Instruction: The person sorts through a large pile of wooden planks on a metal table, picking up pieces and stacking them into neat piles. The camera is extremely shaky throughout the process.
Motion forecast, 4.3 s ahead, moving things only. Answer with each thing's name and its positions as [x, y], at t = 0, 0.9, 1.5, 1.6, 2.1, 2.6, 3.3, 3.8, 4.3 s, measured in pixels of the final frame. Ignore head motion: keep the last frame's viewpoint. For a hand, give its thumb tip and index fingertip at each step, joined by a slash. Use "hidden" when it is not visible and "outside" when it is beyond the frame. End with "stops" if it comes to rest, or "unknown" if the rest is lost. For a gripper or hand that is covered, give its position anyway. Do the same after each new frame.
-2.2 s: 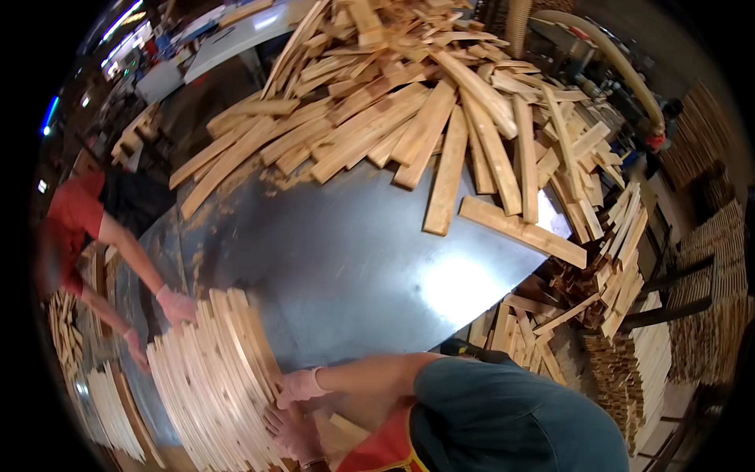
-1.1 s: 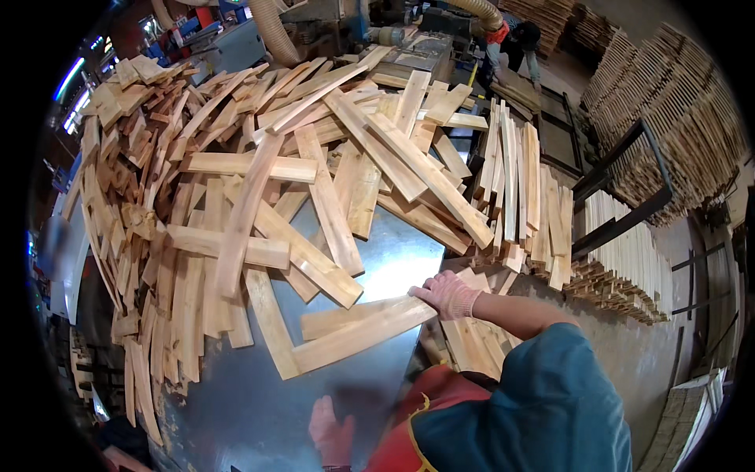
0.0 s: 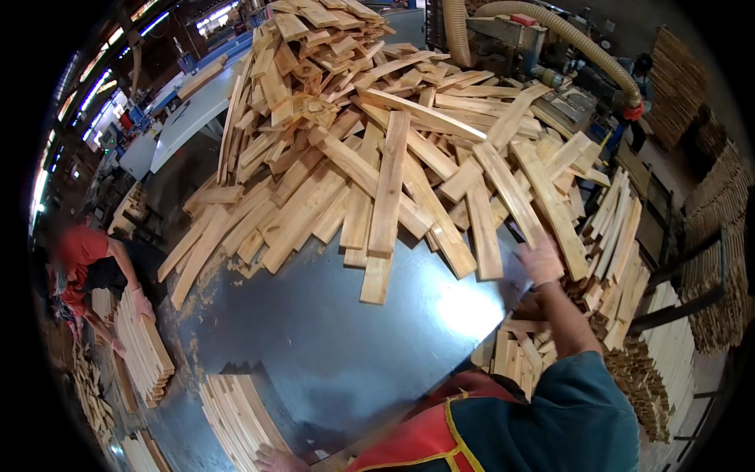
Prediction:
wooden plank: [510, 195] [357, 246] [264, 407] [255, 416] [298, 335] [383, 265] [384, 281] stops
bunch of wooden planks: hidden [471, 251] [294, 388] [286, 410] [269, 419] stops
wooden plank: hidden hidden hidden hidden [365, 168] [373, 278] [331, 232] stops
wooden plank: hidden [392, 136] [392, 136] [392, 136] [392, 136] [392, 136] [392, 136] [388, 157] [379, 243]
left hand: [276, 448]/[263, 449] [369, 321]/[366, 308] [307, 454]/[290, 443] [305, 459]/[287, 448] [346, 410]/[321, 392] [424, 338]/[415, 323] [398, 324]/[377, 316] [343, 303]/[311, 290] [369, 375]/[344, 357]
right hand: [523, 247]/[533, 231] [511, 303]/[520, 259] [310, 421]/[317, 389] [310, 445]/[309, 417] [379, 234]/[381, 214] [415, 317]/[409, 306] [362, 35]/[368, 37] [425, 227]/[428, 199] [391, 296]/[398, 270]

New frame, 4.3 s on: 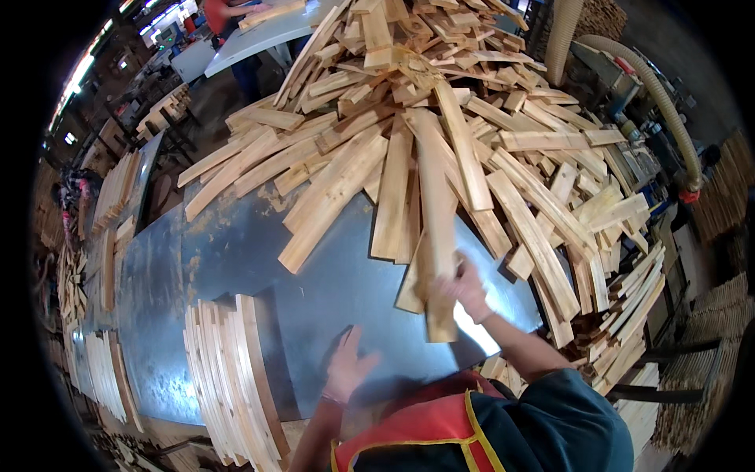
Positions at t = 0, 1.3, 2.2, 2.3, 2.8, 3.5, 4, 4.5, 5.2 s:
wooden plank: [436, 224] [409, 252] [272, 375] [272, 375] hidden hidden hidden hidden hidden
wooden plank: hidden [493, 225] [339, 318] [321, 322] [290, 341] [240, 375] [240, 375] [240, 375] hidden
wooden plank: hidden [519, 248] [332, 342] [321, 348] [340, 331] [273, 361] [303, 378] [218, 408] [216, 413]
wooden plank: hidden hidden [411, 262] [411, 262] [411, 262] [411, 262] [411, 262] [432, 247] [308, 336]
left hand: [375, 352]/[354, 326] [409, 338]/[387, 311] [322, 412]/[300, 396] [333, 396]/[324, 383] [307, 416]/[306, 404] [297, 417]/[267, 404] [307, 385]/[295, 362] [226, 427]/[212, 421] [324, 364]/[320, 361]
right hand: [429, 281]/[440, 256] [513, 245]/[502, 228] [328, 331]/[329, 316] [319, 336]/[320, 324] [349, 330]/[349, 317] [285, 381]/[297, 373] [336, 369]/[321, 355] [426, 237]/[435, 234] [401, 333]/[400, 316]

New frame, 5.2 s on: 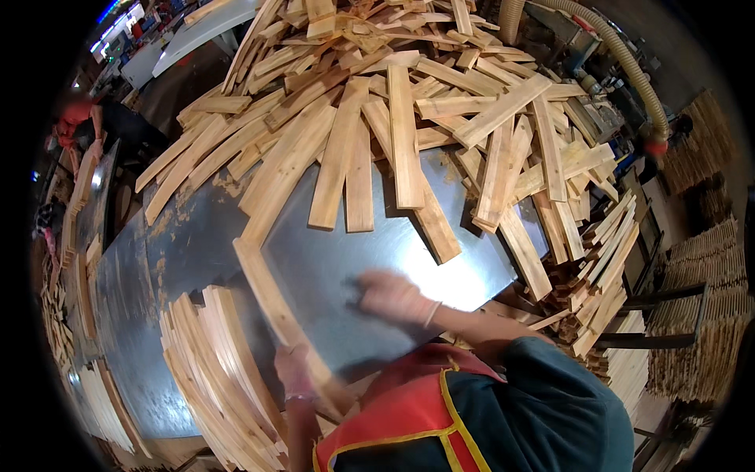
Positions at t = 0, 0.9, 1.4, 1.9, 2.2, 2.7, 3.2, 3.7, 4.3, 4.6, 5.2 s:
wooden plank: [281, 319] [254, 364] [254, 364] hidden hidden hidden hidden hidden hidden hidden hidden
bunch of wooden planks: hidden [459, 199] [378, 301] [329, 186] [329, 186] [334, 153] [325, 225] [255, 351] hidden hidden hidden
wooden plank: hidden [494, 176] [494, 176] [450, 207] [444, 236] [446, 196] [390, 259] [272, 339] [277, 340] [277, 340] hidden
wooden plank: hidden hidden hidden [403, 158] [403, 158] [403, 158] [403, 158] [403, 158] [439, 161] [432, 129] [314, 243]
bunch of wooden planks: hidden hidden hidden hidden hidden [481, 141] [481, 141] [481, 141] [477, 154] [473, 158] [413, 228]
left hand: [301, 346]/[297, 344] [374, 307]/[349, 282] [375, 392]/[372, 364] [295, 410]/[266, 403] [306, 324]/[272, 302] [316, 239]/[290, 213] [346, 321]/[343, 302] [321, 403]/[286, 391] [375, 268]/[353, 237] [358, 247]/[338, 213] [349, 331]/[353, 310]
right hand: [373, 302]/[370, 285] [473, 206]/[459, 201] [383, 364]/[370, 350] [405, 199]/[414, 173] [438, 254]/[427, 216] [441, 198]/[432, 180] [388, 222]/[381, 231] [297, 375]/[283, 354] [483, 145]/[496, 143] [474, 143]/[487, 142] [423, 234]/[419, 214]

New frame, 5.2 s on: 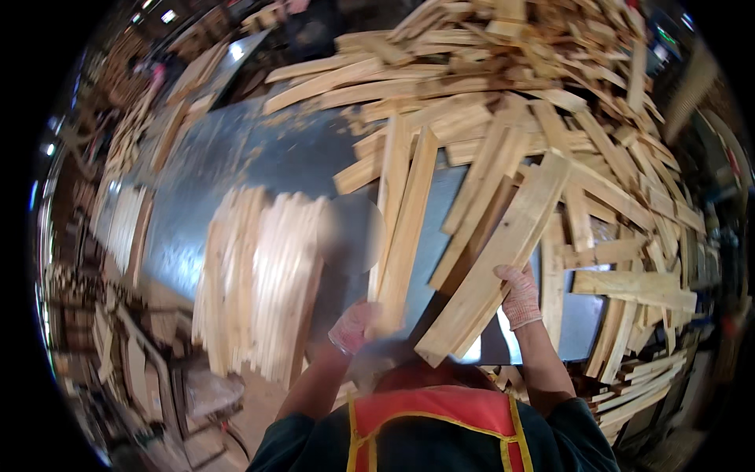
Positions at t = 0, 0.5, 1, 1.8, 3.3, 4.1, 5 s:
wooden plank: [403, 224] [202, 343] hidden hidden hidden hidden hidden
bunch of wooden planks: [495, 260] [339, 289] [332, 288] hidden hidden hidden hidden
wooden plank: [478, 212] [478, 212] [482, 207] [436, 256] hidden hidden hidden
wooden plank: hidden hidden hidden [490, 167] [480, 162] [353, 296] hidden
bunch of wooden planks: hidden hidden hidden hidden [577, 250] [431, 282] [363, 281]
wooden plank: hidden hidden hidden hidden hidden [557, 193] [483, 212]
wooden plank: hidden hidden hidden hidden hidden [596, 184] [519, 228]
left hand: [382, 309]/[398, 294] [278, 330]/[253, 316] [301, 346]/[282, 321] [420, 315]/[400, 283] [437, 263]/[420, 222] [422, 383]/[418, 353] [383, 321]/[377, 294]
right hand: [500, 271]/[508, 251] [332, 315]/[341, 300] [449, 252]/[468, 230] [536, 321]/[558, 296] [593, 235]/[616, 236] [436, 259]/[450, 244] [534, 257]/[540, 214]

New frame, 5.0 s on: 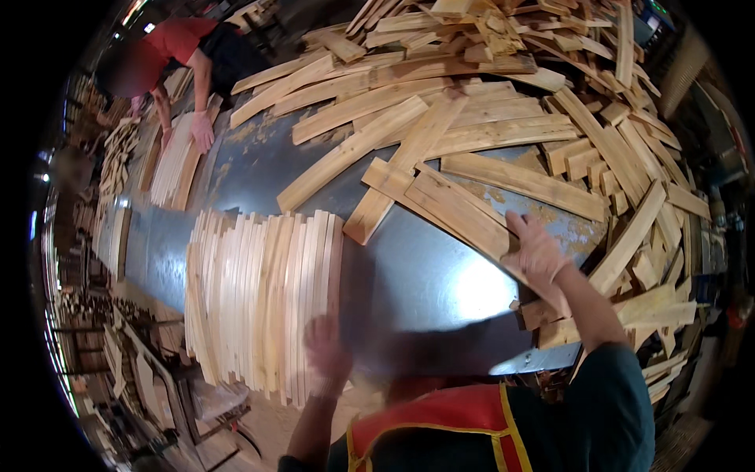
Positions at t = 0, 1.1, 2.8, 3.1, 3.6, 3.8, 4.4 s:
wooden plank: [442, 215] [415, 246] hidden hidden hidden hidden hidden
wooden plank: [484, 230] [462, 219] hidden hidden hidden hidden hidden
wooden plank: [405, 165] [355, 301] hidden hidden hidden hidden hidden
wooden plank: hidden hidden [452, 262] [360, 307] hidden hidden hidden
wooden plank: hidden hidden [497, 228] [497, 228] [425, 286] [402, 283] [369, 288]
wooden plank: hidden hidden [529, 221] [529, 221] [529, 221] [511, 195] [528, 204]
left hand: [347, 333]/[338, 308] [367, 373]/[365, 354] [347, 347]/[318, 323] [365, 357]/[344, 327] [361, 352]/[347, 320] [409, 349]/[391, 315] [389, 349]/[366, 325]
right hand: [505, 260]/[512, 210] [503, 274]/[506, 228] [441, 283]/[445, 249] [373, 315]/[383, 297] [454, 276]/[471, 251] [490, 227]/[517, 198] [388, 360]/[381, 337]

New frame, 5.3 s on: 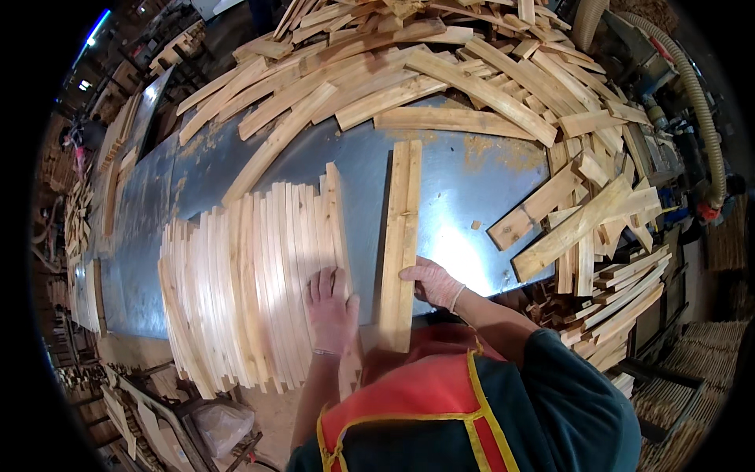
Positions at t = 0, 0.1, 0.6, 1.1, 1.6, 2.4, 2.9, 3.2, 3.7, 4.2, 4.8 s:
wooden plank: [400, 242] [395, 246] [332, 236] hidden hidden hidden hidden hidden hidden hidden hidden
wooden plank: [534, 206] [534, 206] [536, 204] [488, 234] [360, 242] hidden hidden hidden hidden hidden hidden
wooden plank: [572, 228] [572, 228] [572, 228] [575, 226] [509, 226] hidden hidden hidden hidden hidden hidden
bundle of aligned wooden planks: hidden hidden hidden hidden hidden [375, 258] [369, 248] [311, 141] [343, 274] [335, 275] [302, 255]
left hand: [354, 298]/[339, 271] [353, 296]/[337, 271] [370, 290]/[350, 256] [453, 287]/[446, 250] [380, 317]/[362, 291] [361, 348]/[354, 347] [355, 249]/[327, 255] [318, 201]/[252, 193] [303, 313]/[294, 284] [273, 340]/[245, 329] [295, 313]/[267, 294]
right hand: [402, 273]/[393, 265] [389, 288]/[385, 279] [510, 230]/[499, 213] [569, 222]/[598, 213] [505, 233]/[516, 215] [393, 223]/[406, 198] [380, 222]/[385, 208] [379, 146]/[382, 117] [397, 285]/[387, 259] [357, 296]/[381, 261] [338, 265]/[356, 250]

